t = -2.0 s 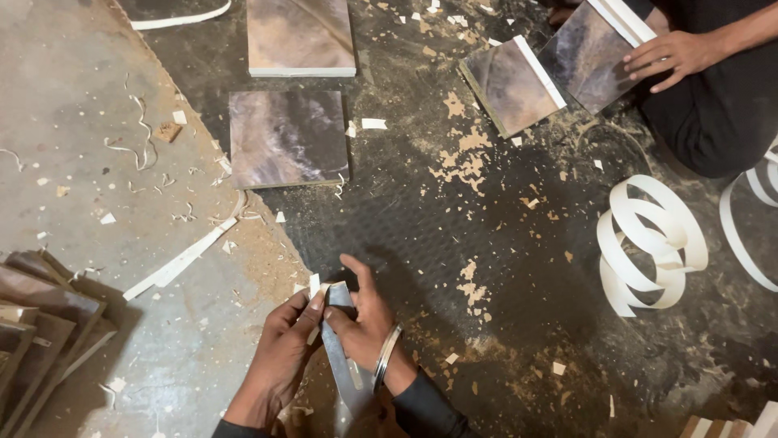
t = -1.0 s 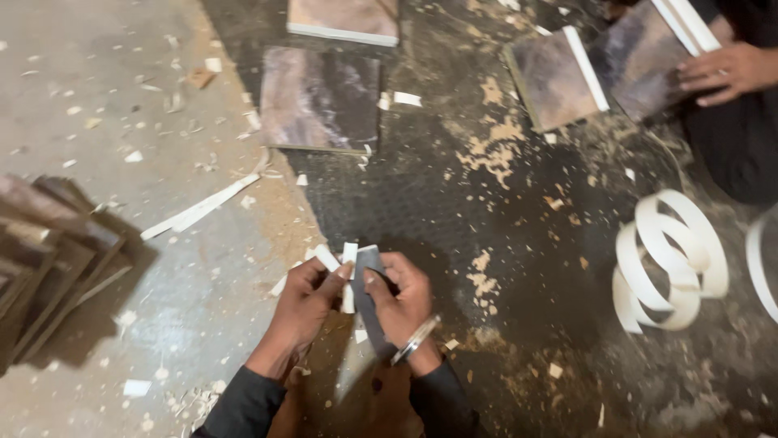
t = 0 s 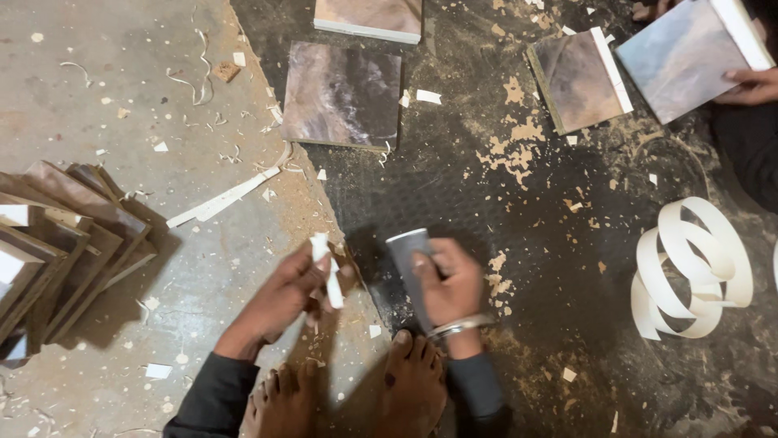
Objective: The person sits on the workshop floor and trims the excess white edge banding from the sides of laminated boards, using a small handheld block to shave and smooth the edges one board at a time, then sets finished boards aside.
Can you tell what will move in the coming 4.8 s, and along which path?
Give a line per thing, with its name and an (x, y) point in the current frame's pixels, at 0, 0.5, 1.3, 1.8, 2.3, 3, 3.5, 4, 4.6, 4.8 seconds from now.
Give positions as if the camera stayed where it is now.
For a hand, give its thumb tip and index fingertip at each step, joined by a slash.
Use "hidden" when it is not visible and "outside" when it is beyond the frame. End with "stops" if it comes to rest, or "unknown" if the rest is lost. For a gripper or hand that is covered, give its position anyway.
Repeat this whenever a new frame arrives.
flat grey metal scraper blade: (415, 277) (418, 284) (517, 278) (426, 240) (290, 337) (334, 316) (316, 318) (297, 301) (276, 273) (280, 272)
bunch of short white banding scraps: (327, 265) (281, 250) (203, 204) stops
marbled laminated board with white edge: (690, 58) (690, 58) (467, 287) (354, 245) (211, 260) (172, 261) (183, 250) (171, 243) (165, 223) (162, 226)
left hand: (330, 261)/(344, 263) (282, 253)/(292, 239) (424, 340)/(402, 310) (323, 260)/(272, 239) (248, 247)/(174, 222) (217, 262)/(199, 208) (225, 225)/(202, 203) (220, 224)/(201, 197) (217, 215)/(202, 189) (216, 217)/(201, 191)
right hand: (413, 256)/(415, 246) (399, 266)/(409, 256) (486, 270)/(525, 252) (406, 256)/(433, 239) (287, 359)/(299, 332) (321, 293)/(324, 273) (306, 288)/(303, 269) (289, 280)/(285, 259) (270, 263)/(273, 246) (273, 262)/(276, 246)

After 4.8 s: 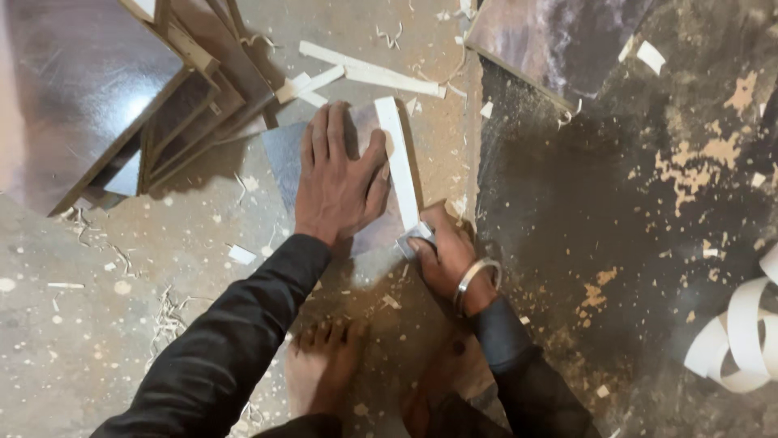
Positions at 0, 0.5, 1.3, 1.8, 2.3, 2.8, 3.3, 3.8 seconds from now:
flat grey metal scraper blade: (418, 252) (469, 257) (450, 249) (430, 237) (424, 201) (426, 189) (410, 133) (405, 105)
long white edge banding offcut: hidden hidden hidden hidden (395, 166) (395, 166) (395, 166) (361, 119)
left hand: (383, 172)/(376, 132) (382, 169)/(376, 129) (380, 165)/(371, 128) (382, 163)/(370, 124) (355, 165)/(360, 119) (364, 153)/(362, 121) (394, 168)/(367, 121) (357, 135)/(341, 131)
right hand: (415, 239)/(421, 220) (458, 238)/(458, 217) (444, 237)/(448, 217) (424, 224)/(425, 207) (406, 184)/(417, 171) (409, 168)/(411, 150) (393, 116)/(395, 89) (391, 72)/(394, 52)

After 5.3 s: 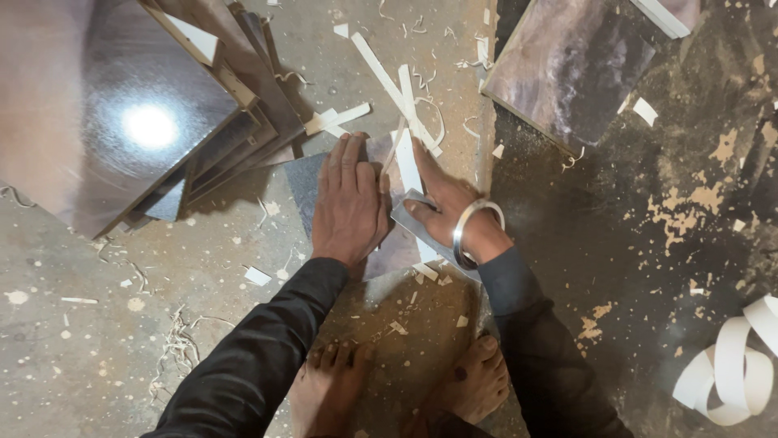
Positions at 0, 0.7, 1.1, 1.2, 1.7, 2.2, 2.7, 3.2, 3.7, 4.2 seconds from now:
flat grey metal scraper blade: (425, 226) (430, 267) (433, 286) (434, 299) (437, 332) (423, 340) (439, 390) (391, 342) (331, 270) (275, 403)
marbled laminated board with white edge: (361, 209) (368, 222) (376, 236) (377, 239) (359, 256) (352, 272) (310, 324) (174, 318) (94, 332) (38, 299)
long white edge banding offcut: (391, 158) (394, 172) (400, 184) (366, 197) (201, 262) (212, 339) stops
left hand: (383, 180)/(370, 171) (389, 188)/(377, 179) (393, 200)/(383, 189) (393, 206)/(383, 192) (254, 323)/(198, 296) (319, 299)/(282, 273) (254, 327)/(259, 310) (78, 353)/(128, 331) (26, 374)/(62, 343) outside/(30, 327)
right hand: (408, 210)/(417, 135) (415, 247)/(428, 177) (421, 269)/(441, 204) (422, 276)/(440, 215) (421, 286)/(420, 252) (416, 297)/(412, 261) (443, 346)/(415, 300) (371, 318)/(350, 278) (300, 276)/(308, 215) (219, 380)/(234, 288)

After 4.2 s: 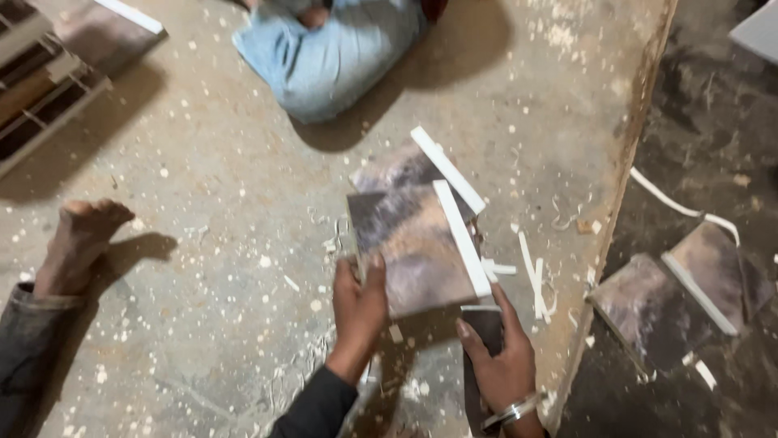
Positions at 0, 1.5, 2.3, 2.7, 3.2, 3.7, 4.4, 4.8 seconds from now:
flat grey metal scraper blade: (481, 359) (464, 367) (466, 363) (480, 365) (509, 394) outside outside outside
marbled laminated board with white edge: (417, 248) (393, 117) (439, 187) (439, 200) (421, 220) stops
left hand: (379, 259)/(371, 262) (412, 153)/(417, 88) (414, 213)/(379, 190) (394, 229)/(382, 247) (392, 254)/(379, 267) (531, 397)/(530, 384) (534, 432)/(533, 435) (527, 435)/outside
right hand: (466, 326)/(494, 288) (449, 347)/(465, 305) (452, 352)/(462, 313) (467, 357)/(475, 319) (503, 381)/(517, 349) outside/(573, 426) outside outside

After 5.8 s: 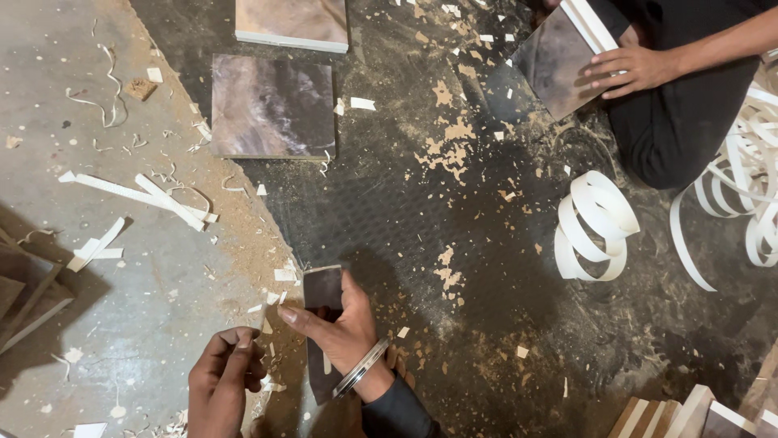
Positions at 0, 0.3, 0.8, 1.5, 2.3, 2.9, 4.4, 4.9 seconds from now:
flat grey metal scraper blade: (325, 328) (327, 329) (328, 329) (332, 330) (339, 329) (342, 326) (396, 135) (401, 157)
dark purple marbled board: (274, 107) (274, 107) (274, 107) (274, 107) (274, 107) (274, 107) (274, 107) (412, 26)
tan marbled board with white edge: (292, 22) (292, 22) (292, 22) (292, 22) (292, 22) (292, 22) outside outside
left hand: (245, 338)/(256, 336) (245, 339)/(256, 337) (242, 337)/(254, 336) (246, 337)/(257, 336) (248, 338)/(259, 336) (260, 338)/(270, 335) outside (392, 48)/(375, 42)
right hand: (284, 311)/(306, 281) (288, 310)/(308, 286) (288, 311)/(307, 287) (294, 311)/(313, 288) (301, 304)/(319, 283) (307, 302)/(325, 280) (370, 115)/(386, 103) (378, 136)/(394, 130)

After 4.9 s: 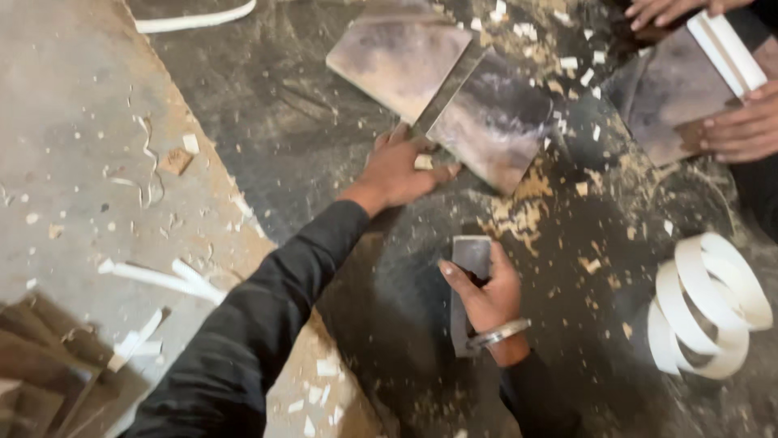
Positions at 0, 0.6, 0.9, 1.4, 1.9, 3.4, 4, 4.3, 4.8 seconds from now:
flat grey metal scraper blade: (470, 290) outside outside (592, 409) (444, 389) (432, 405) outside stops
marbled laminated board with white edge: (683, 95) (683, 95) (683, 95) (516, 306) (421, 338) (345, 317) (344, 349) (350, 353) (355, 356)
dark purple marbled board: (494, 122) (549, 280) (549, 280) (549, 280) (549, 280) hidden hidden hidden hidden
tan marbled board with white edge: (399, 61) (425, 231) (425, 231) (425, 231) hidden hidden hidden hidden hidden
left hand: (466, 159)/(440, 135) outside outside outside outside (284, 387)/(236, 357) (291, 409)/(259, 368) (291, 411)/(259, 365) (292, 405)/(262, 359)
right hand: (441, 261)/(461, 246) outside/(469, 428) outside/(562, 434) (551, 378)/(603, 365) (396, 393)/(436, 341) (419, 383)/(406, 357) (416, 434)/(410, 414) stops

